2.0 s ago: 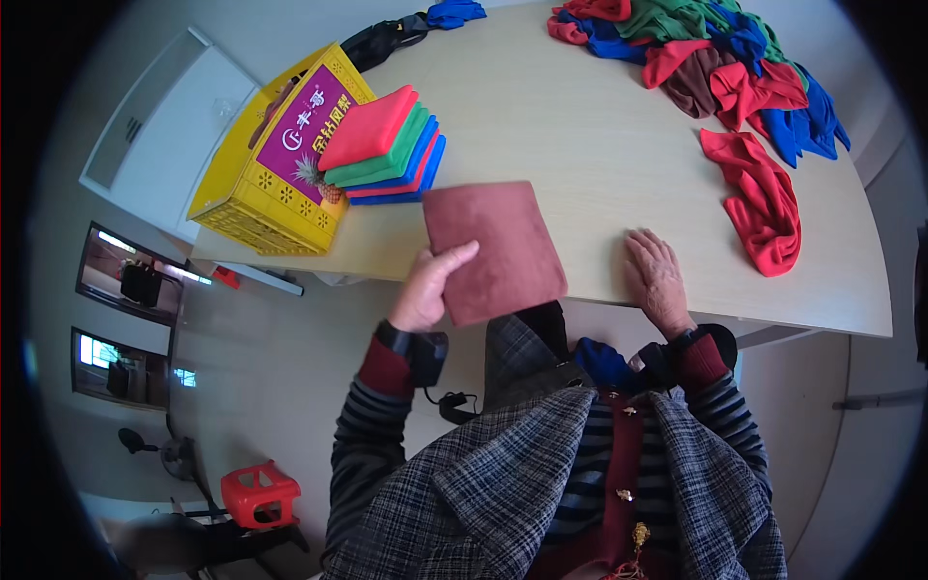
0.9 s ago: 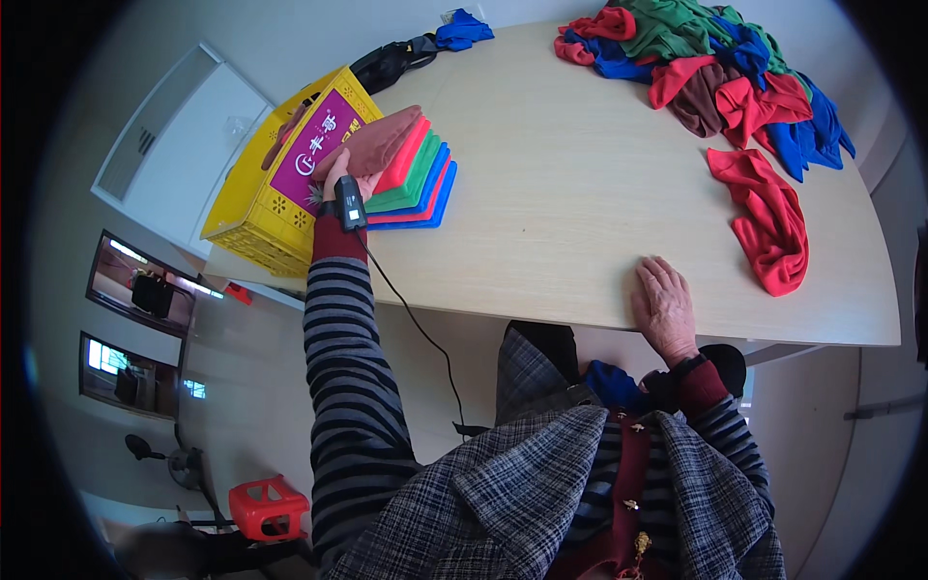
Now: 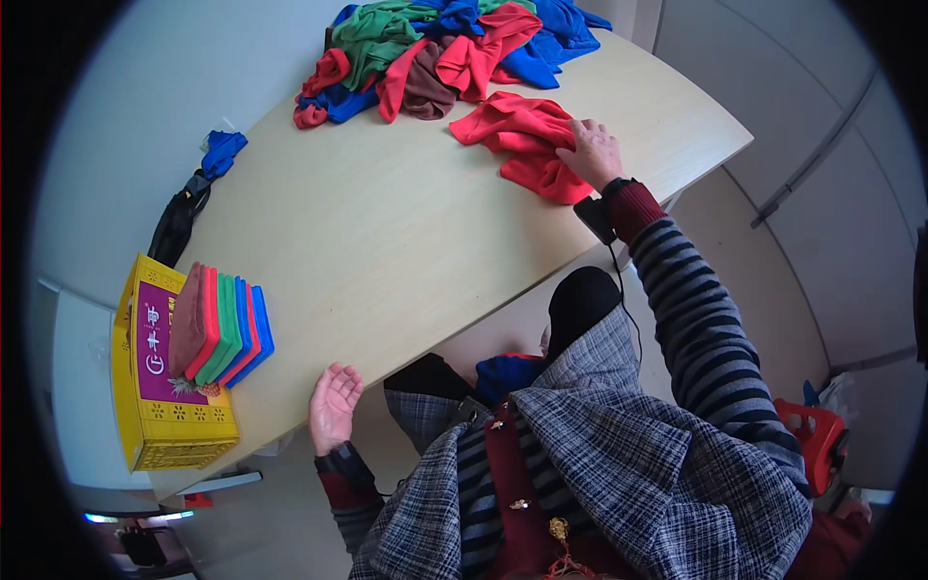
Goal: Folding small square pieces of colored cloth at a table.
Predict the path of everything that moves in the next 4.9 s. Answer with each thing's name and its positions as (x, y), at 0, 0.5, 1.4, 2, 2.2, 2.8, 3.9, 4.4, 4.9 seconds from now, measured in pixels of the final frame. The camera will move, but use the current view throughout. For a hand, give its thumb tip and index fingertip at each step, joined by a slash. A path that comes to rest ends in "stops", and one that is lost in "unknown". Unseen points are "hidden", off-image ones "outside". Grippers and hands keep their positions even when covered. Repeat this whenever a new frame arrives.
red cloth: (528, 142) (451, 242) (448, 256) (470, 211) (418, 227) (449, 272) (439, 244) (456, 205) (424, 251)
left hand: (322, 373)/(336, 367) (394, 319)/(397, 313) (414, 247)/(403, 236) (394, 313)/(388, 298) (295, 264)/(297, 257) (312, 322)/(302, 309) (202, 286)/(205, 265) (127, 342)/(134, 305) (179, 296)/(205, 270)
right hand: (567, 144)/(576, 133) (451, 264)/(450, 253) (462, 165)/(454, 169) (561, 75)/(553, 53) (567, 81)/(548, 61) (583, 137)/(586, 135) (673, 147)/(660, 143) (753, 73)/(733, 65) (582, 65)/(582, 71)

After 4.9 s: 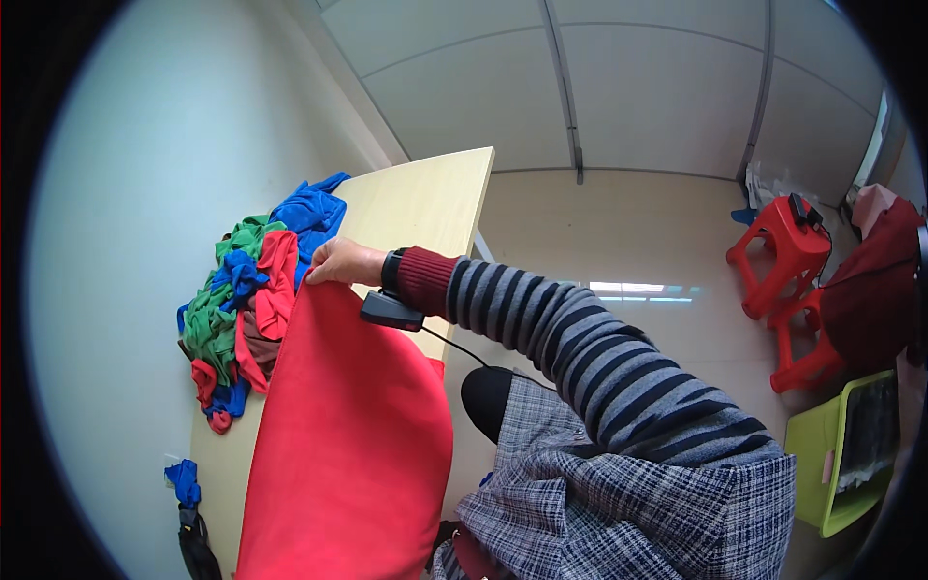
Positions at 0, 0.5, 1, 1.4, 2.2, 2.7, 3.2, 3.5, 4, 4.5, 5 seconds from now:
red cloth: (348, 471) (363, 486) (369, 474) (367, 483) (357, 490) (354, 486) (378, 465) (389, 455) (379, 462) (375, 463) (342, 485)
left hand: outside/(239, 574) (262, 571)/(264, 563) (320, 485)/(324, 487) (351, 473)/(351, 479) (357, 482)/(351, 479) (353, 485)/(358, 482) (334, 464)/(333, 466) (331, 462)/(330, 462) (332, 463)/(331, 462) (329, 455)/(330, 452) (251, 467)/(252, 471)
right hand: (308, 282)/(314, 282) (324, 362)/(328, 366) (333, 439)/(337, 444) (342, 458)/(345, 452) (362, 475)/(363, 470) (374, 479)/(377, 471) (394, 490)/(395, 483) unknown

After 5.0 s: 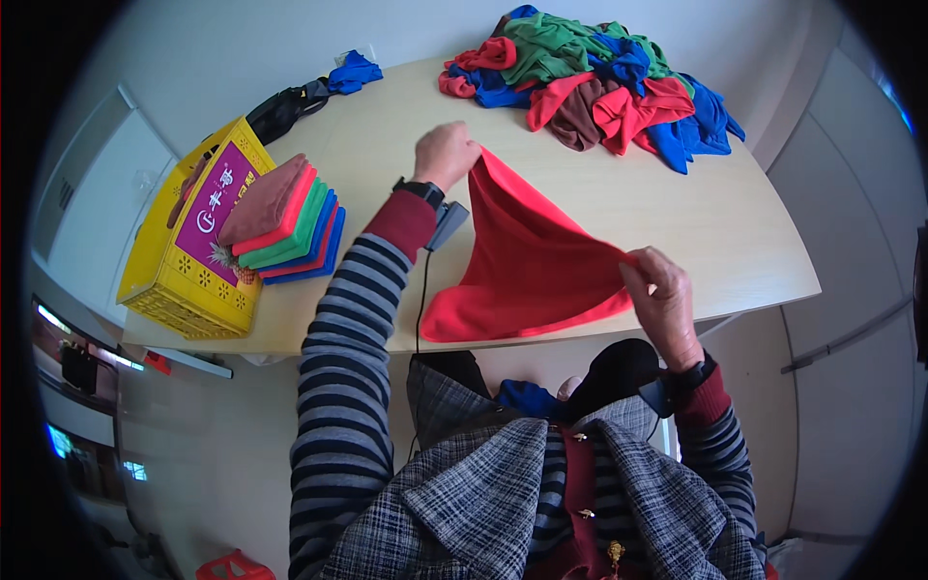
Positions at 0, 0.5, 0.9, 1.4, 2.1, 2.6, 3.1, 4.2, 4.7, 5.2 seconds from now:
red cloth: (525, 265) (574, 167) (566, 223) (561, 158) (537, 262) (546, 265) (549, 268) (543, 272) (553, 270) (562, 273)
left hand: (471, 143)/(464, 145) (390, 66)/(386, 75) (408, 83)/(405, 92) (424, 82)/(431, 82) (463, 329)/(462, 319) (458, 325)/(456, 317) (505, 333)/(505, 317) (604, 313)/(604, 310) stops
right hand: (624, 268)/(626, 266) (735, 160)/(726, 156) (719, 154)/(709, 152) (644, 249)/(649, 236) (593, 307)/(597, 299) (632, 315)/(632, 296) (632, 325)/(624, 312) (624, 328)/(626, 322) (628, 326)/(631, 313) (614, 324)/(617, 324)

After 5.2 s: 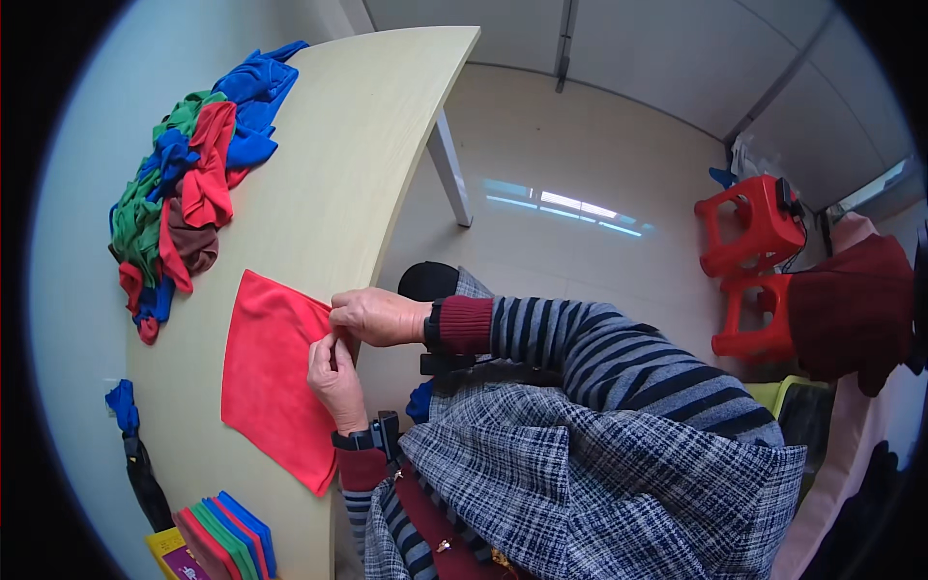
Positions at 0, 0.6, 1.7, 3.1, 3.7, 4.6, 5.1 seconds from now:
red cloth: (278, 374) (280, 376) (291, 371) (259, 373) (245, 373) (283, 370) (291, 380)
left hand: (341, 341)/(339, 337) (344, 355)/(335, 353) (326, 481)/(319, 482) (252, 497)/(247, 500) (166, 483)/(165, 481) (315, 489)/(308, 488) (279, 441)/(275, 439)
right hand: (349, 331)/(348, 328) (348, 342)/(346, 336) (338, 310)/(327, 312) (268, 286)/(258, 288) (172, 252)/(170, 254) (349, 318)/(344, 319) (321, 356)/(307, 341)

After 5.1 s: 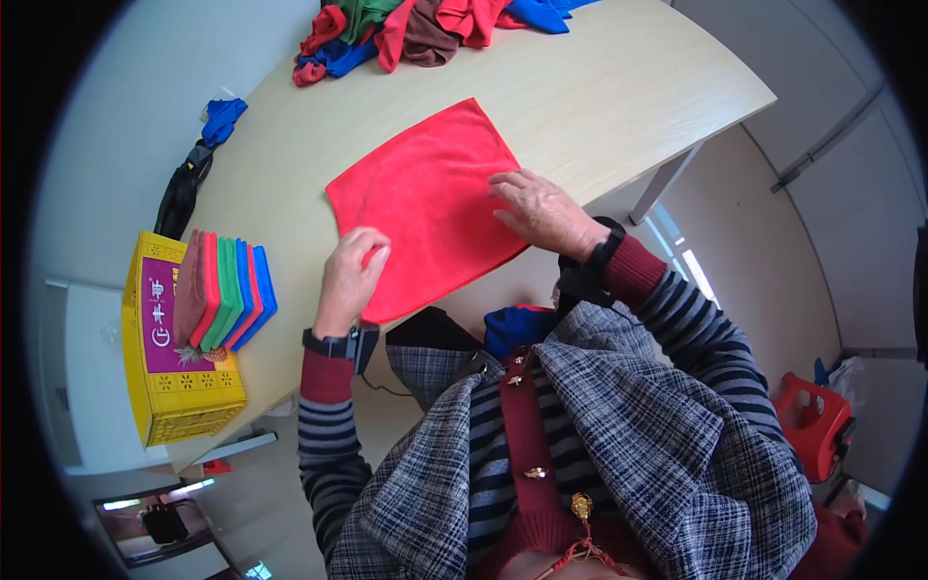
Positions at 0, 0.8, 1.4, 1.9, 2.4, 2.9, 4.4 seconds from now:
right hand: (498, 219)/(496, 197) (474, 230)/(483, 182) (478, 221)/(482, 173) (402, 176)/(394, 143) (444, 135)/(447, 105) (444, 211)/(442, 170) (560, 231)/(537, 188)

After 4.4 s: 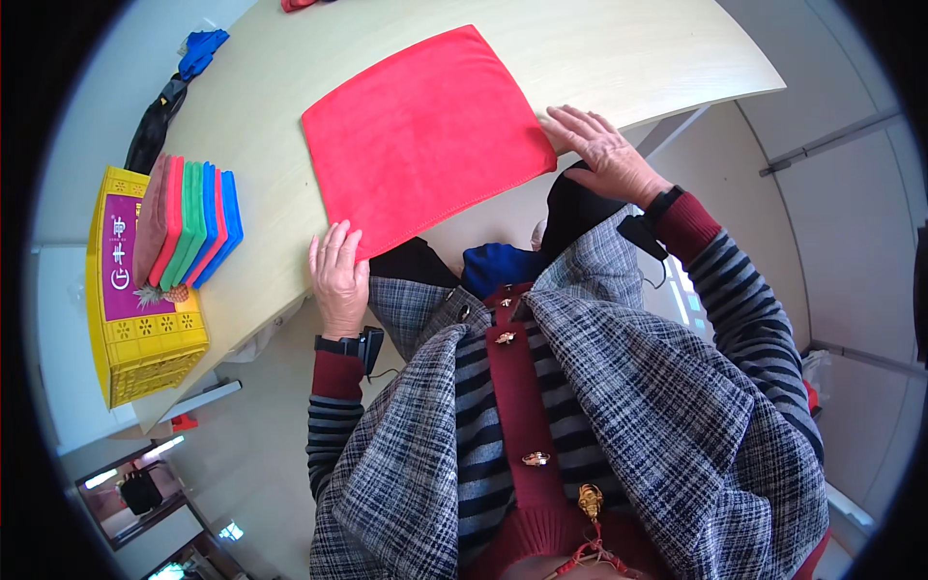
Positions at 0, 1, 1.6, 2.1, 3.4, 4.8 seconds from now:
red cloth: (425, 139) (413, 145) (412, 138) (401, 145) stops
left hand: (359, 257)/(354, 229) (308, 171)/(307, 175) (339, 189)/(309, 173) (342, 197)/(309, 183) (342, 197)/(316, 183) (337, 204)/(311, 192)
right hand: (564, 160)/(546, 112) (485, 73)/(485, 74) (512, 95)/(518, 76) (510, 88)/(507, 71) (516, 92)/(514, 76) (515, 102)/(518, 86)

